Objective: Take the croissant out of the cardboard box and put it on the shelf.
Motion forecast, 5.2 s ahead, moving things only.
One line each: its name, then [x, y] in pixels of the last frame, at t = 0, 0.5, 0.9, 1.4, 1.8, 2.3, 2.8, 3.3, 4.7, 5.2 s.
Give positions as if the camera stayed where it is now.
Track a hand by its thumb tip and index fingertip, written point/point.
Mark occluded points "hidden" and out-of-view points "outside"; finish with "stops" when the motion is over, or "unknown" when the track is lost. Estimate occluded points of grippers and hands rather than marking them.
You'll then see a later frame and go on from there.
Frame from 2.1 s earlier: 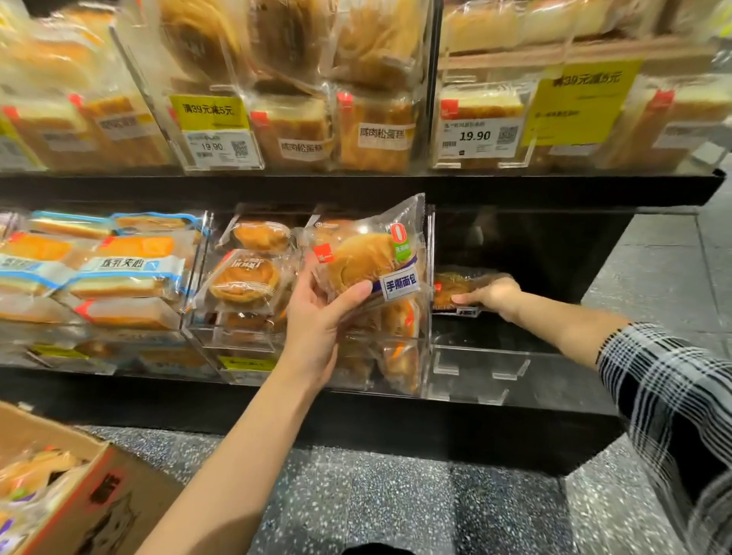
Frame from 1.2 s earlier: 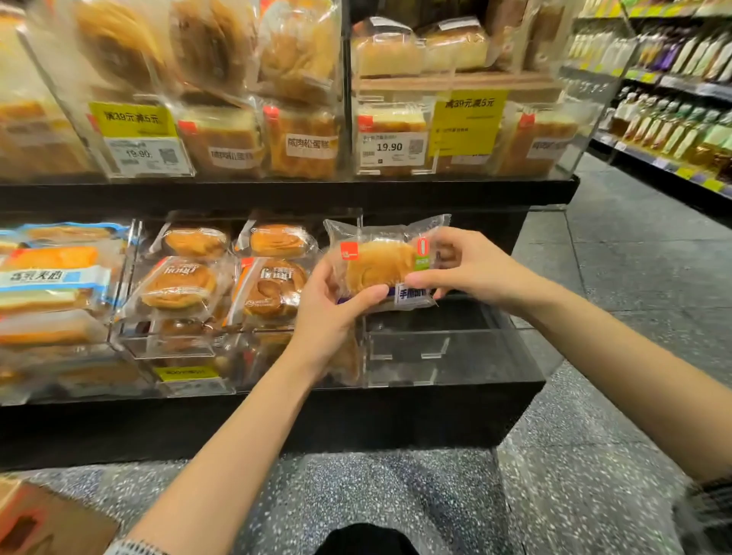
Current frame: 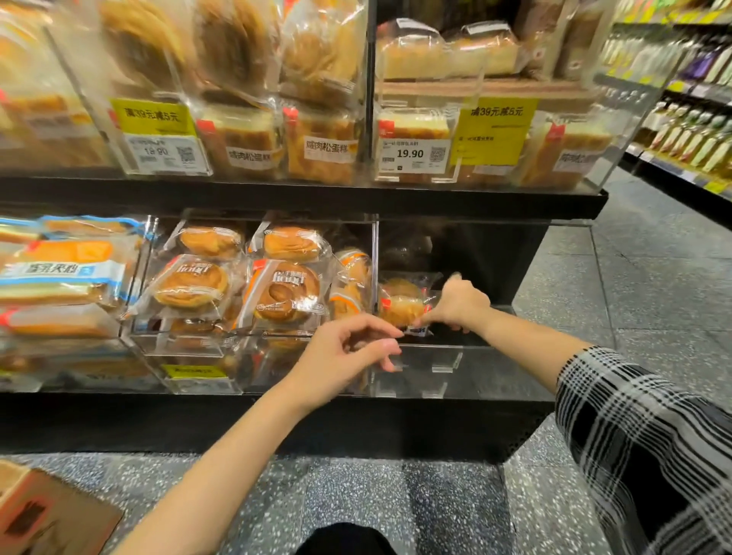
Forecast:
wrapped croissant: hidden hidden hidden hidden outside outside outside outside outside [33, 421]
left hand: [396, 341]/[400, 334] [239, 411]/[254, 395] outside outside outside outside outside outside outside outside
right hand: [409, 324]/[452, 285] [316, 274]/[328, 272] outside outside outside outside outside outside outside outside/[13, 415]

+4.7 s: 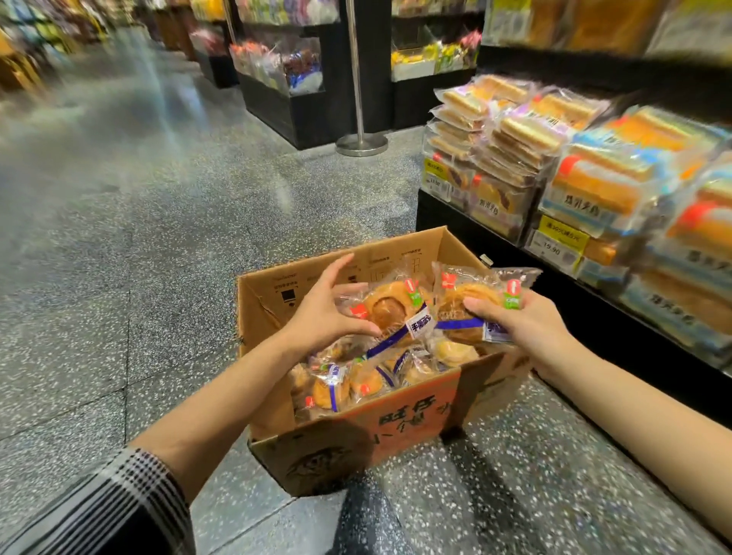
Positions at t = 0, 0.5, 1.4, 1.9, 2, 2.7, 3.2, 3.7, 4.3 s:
wrapped croissant: [475, 306] outside hidden outside outside outside hidden hidden hidden
wrapped croissant: [390, 312] [721, 295] outside outside outside hidden hidden outside hidden
left hand: [385, 337]/[361, 259] [675, 312]/[660, 257] outside outside outside unknown
right hand: [461, 300]/[477, 297] outside unknown

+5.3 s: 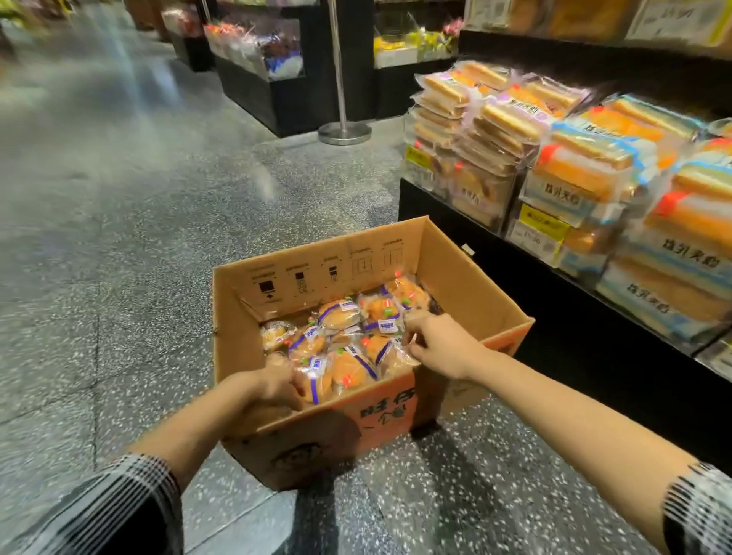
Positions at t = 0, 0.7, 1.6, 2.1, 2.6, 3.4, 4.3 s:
wrapped croissant: [313, 381] [317, 389] [411, 381] [453, 391] [472, 399] outside hidden
wrapped croissant: [351, 366] [351, 366] [351, 366] [351, 366] [383, 384] outside hidden
open cardboard box: [360, 349] [362, 346] [374, 366] stops
left hand: [301, 407]/[301, 405] [311, 395]/[312, 361] [407, 387]/[409, 334] [370, 385]/[348, 386] [379, 393]/[362, 386] [619, 324]/[590, 262] unknown
right hand: [408, 342]/[406, 348] [406, 369]/[426, 381] [409, 386]/[410, 356] [449, 397]/[462, 376] [456, 412]/[467, 386] outside unknown

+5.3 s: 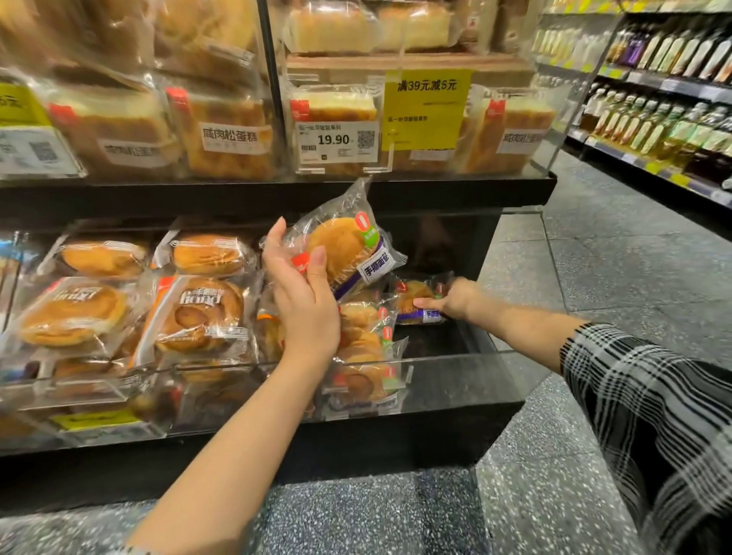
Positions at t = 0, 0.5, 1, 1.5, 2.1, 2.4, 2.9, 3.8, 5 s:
wrapped croissant: [341, 246] [370, 268] [428, 276] [423, 318] [416, 330] stops
left hand: [313, 246]/[280, 221] [354, 255]/[310, 211] [365, 263]/[361, 241] [350, 262]/[372, 271] [339, 314]/[357, 304] [95, 459]/[138, 429] outside outside outside
right hand: [410, 302]/[444, 296] [428, 223]/[417, 239] [442, 289]/[438, 253] [435, 325]/[431, 301] [399, 264]/[393, 259] [175, 310]/[182, 314] outside outside outside

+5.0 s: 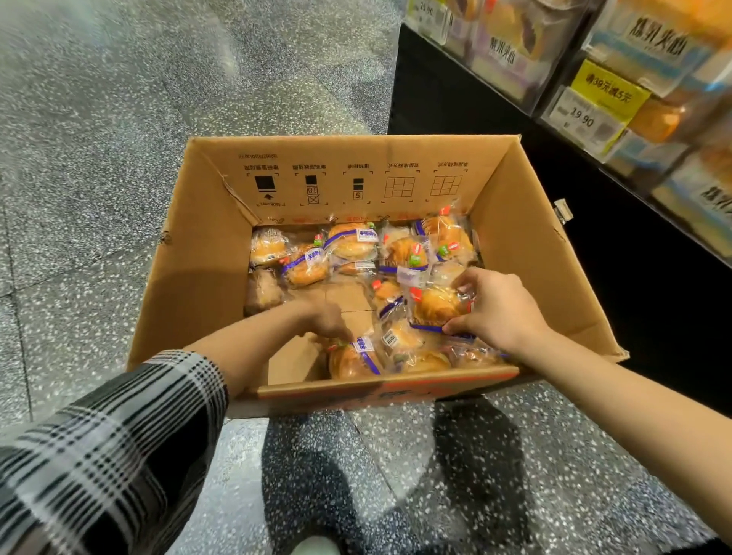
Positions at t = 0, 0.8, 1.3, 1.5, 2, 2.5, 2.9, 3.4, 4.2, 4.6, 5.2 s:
wrapped croissant: [438, 307] [437, 282] [660, 247] outside hidden outside outside outside outside hidden hidden
wrapped croissant: [355, 357] [350, 320] [509, 256] [706, 286] hidden hidden hidden hidden hidden outside hidden
left hand: [354, 335]/[336, 337] [352, 329]/[340, 317] [505, 287]/[476, 221] [649, 297]/[648, 241] outside unknown
right hand: [436, 328]/[454, 284] [437, 305]/[457, 263] [686, 299]/outside outside unknown

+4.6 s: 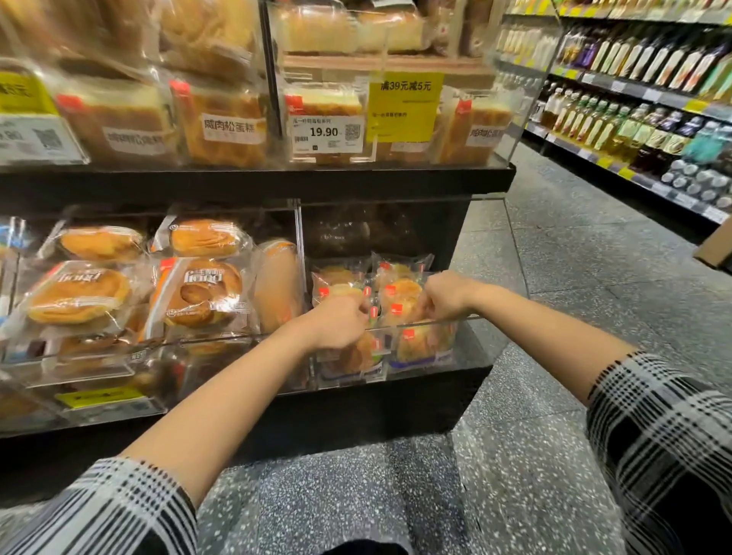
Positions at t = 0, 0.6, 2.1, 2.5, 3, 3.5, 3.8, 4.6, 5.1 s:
left hand: [364, 311]/[369, 311] [322, 334]/[342, 328] outside outside outside outside outside outside outside
right hand: [428, 323]/[413, 317] [364, 243]/[371, 263] outside outside outside outside outside outside outside

